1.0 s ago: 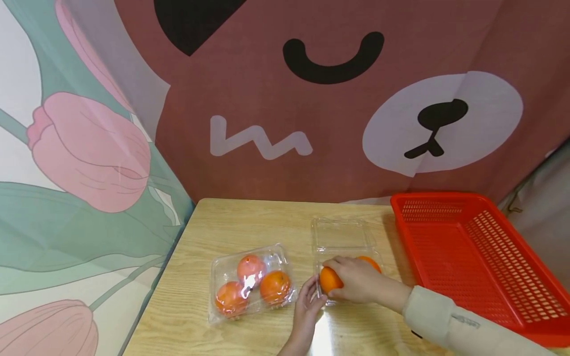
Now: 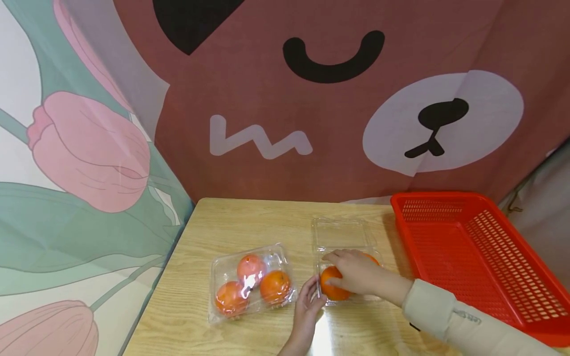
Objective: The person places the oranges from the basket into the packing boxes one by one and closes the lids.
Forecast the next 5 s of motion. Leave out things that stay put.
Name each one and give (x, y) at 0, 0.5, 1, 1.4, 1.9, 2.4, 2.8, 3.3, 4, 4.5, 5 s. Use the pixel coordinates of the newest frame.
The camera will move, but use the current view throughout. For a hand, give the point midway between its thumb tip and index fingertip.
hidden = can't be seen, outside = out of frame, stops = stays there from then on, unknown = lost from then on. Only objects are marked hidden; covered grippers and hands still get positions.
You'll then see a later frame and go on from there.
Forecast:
clear plastic clamshell box: (347, 257) (349, 261) (348, 261) (349, 260) (349, 261) (348, 260) (349, 255) (351, 259) (354, 274) stops
right hand: (328, 271) (332, 250) (344, 221) (361, 217) (368, 227) (366, 220) (374, 214) (381, 216) (396, 255) (399, 282) (396, 295)

